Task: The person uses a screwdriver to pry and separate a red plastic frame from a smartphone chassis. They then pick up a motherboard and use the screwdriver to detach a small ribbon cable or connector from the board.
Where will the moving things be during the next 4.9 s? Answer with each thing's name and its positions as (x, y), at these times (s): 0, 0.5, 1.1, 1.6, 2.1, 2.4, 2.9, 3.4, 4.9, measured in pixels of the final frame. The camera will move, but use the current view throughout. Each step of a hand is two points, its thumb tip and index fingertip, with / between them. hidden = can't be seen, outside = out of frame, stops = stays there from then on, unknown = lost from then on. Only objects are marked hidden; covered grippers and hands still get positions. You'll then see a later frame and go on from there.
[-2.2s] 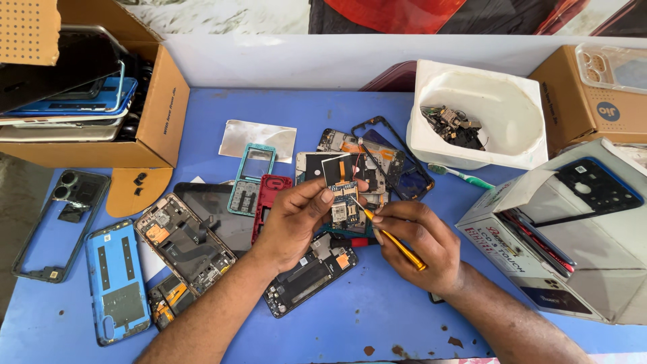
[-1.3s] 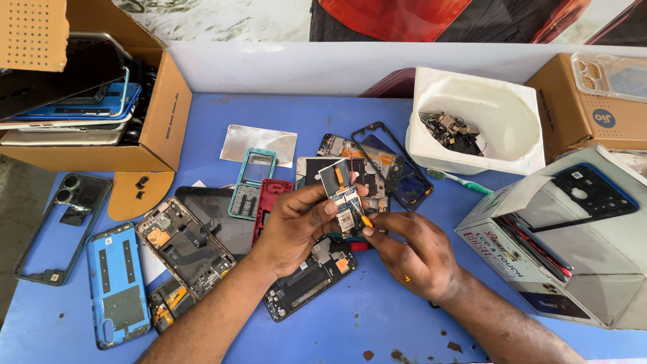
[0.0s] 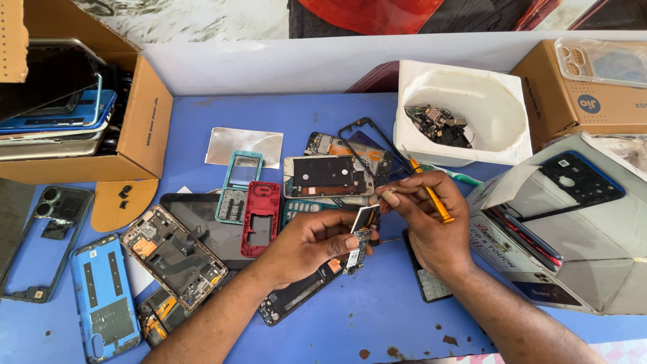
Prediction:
orange precision screwdriver: (429, 189) (430, 189) (423, 189) (421, 193) (424, 192) (431, 189) (432, 186) (434, 186) (407, 196)
small circuit board with display: (360, 238) (358, 234) (356, 232) (355, 232) (353, 228) (353, 226) (354, 228) (351, 226) (299, 172)
left hand: (356, 241)/(370, 224) (351, 232)/(372, 222) (348, 228)/(370, 220) (352, 234)/(368, 219) (352, 235)/(365, 217) (352, 237)/(361, 213) (353, 238)/(363, 216) (352, 233)/(362, 218) (288, 174)/(304, 160)
right hand: (397, 198)/(406, 184) (398, 198)/(409, 185) (393, 201)/(400, 188) (384, 208)/(397, 190) (393, 200)/(400, 188) (398, 196)/(407, 184) (396, 198)/(411, 184) (397, 198)/(413, 184) (395, 199)/(382, 183)

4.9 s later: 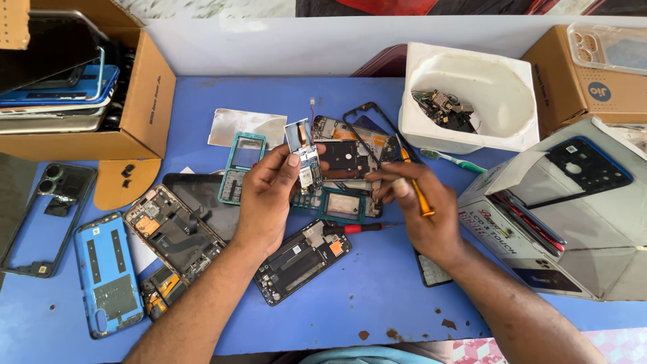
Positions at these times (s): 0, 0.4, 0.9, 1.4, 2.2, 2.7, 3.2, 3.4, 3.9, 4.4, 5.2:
orange precision screwdriver: (413, 181) (404, 191) (417, 182) (409, 185) (393, 186) (384, 209) (392, 200) (399, 193) (396, 225) (363, 209) (353, 217)
small circuit board with display: (305, 156) (316, 162) (372, 174) (365, 175) (353, 172) stops
red and black screwdriver: (364, 227) (364, 227) (364, 227) (364, 227) (364, 227) (363, 235) (358, 218) (358, 219) (342, 232) (342, 232) hidden
left hand: (295, 156)/(310, 144) (304, 165)/(325, 155) (339, 195)/(339, 169) (282, 299)/(265, 275) (288, 311)/(260, 274) (289, 313)/(257, 268) (283, 310)/(254, 266) (283, 308)/(254, 266) (286, 305)/(258, 261) (284, 298)/(257, 257) (310, 262)/(316, 209)
right hand: (401, 184)/(389, 169) (374, 199)/(371, 181) (379, 190)/(388, 182) (370, 190)/(378, 184) (359, 202)/(359, 182) (364, 250)/(362, 232) (370, 234)/(372, 219) (372, 227)/(375, 209) (416, 237)/(380, 209) (349, 212)/(360, 163) (346, 223)/(358, 196)

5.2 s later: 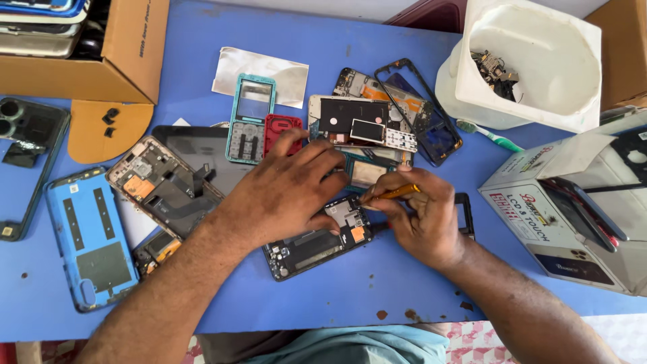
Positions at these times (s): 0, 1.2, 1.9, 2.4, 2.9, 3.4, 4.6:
orange precision screwdriver: (390, 194) (494, 153) (413, 176) (389, 188) (388, 186) (385, 189) (356, 202)
red and black screwdriver: hidden (387, 175) (375, 169) stops
left hand: (333, 238)/(342, 181) (369, 190)/(365, 174) (351, 254)/(323, 203) (350, 269)/(329, 206) (349, 265)/(327, 207) (350, 263)/(328, 206) (348, 260)/(329, 199)
right hand: (376, 198)/(405, 172) (485, 146)/(545, 130) (396, 184)/(440, 139) (372, 195)/(399, 157) (371, 196)/(394, 155) (366, 199)/(389, 161) (364, 202)/(363, 182)

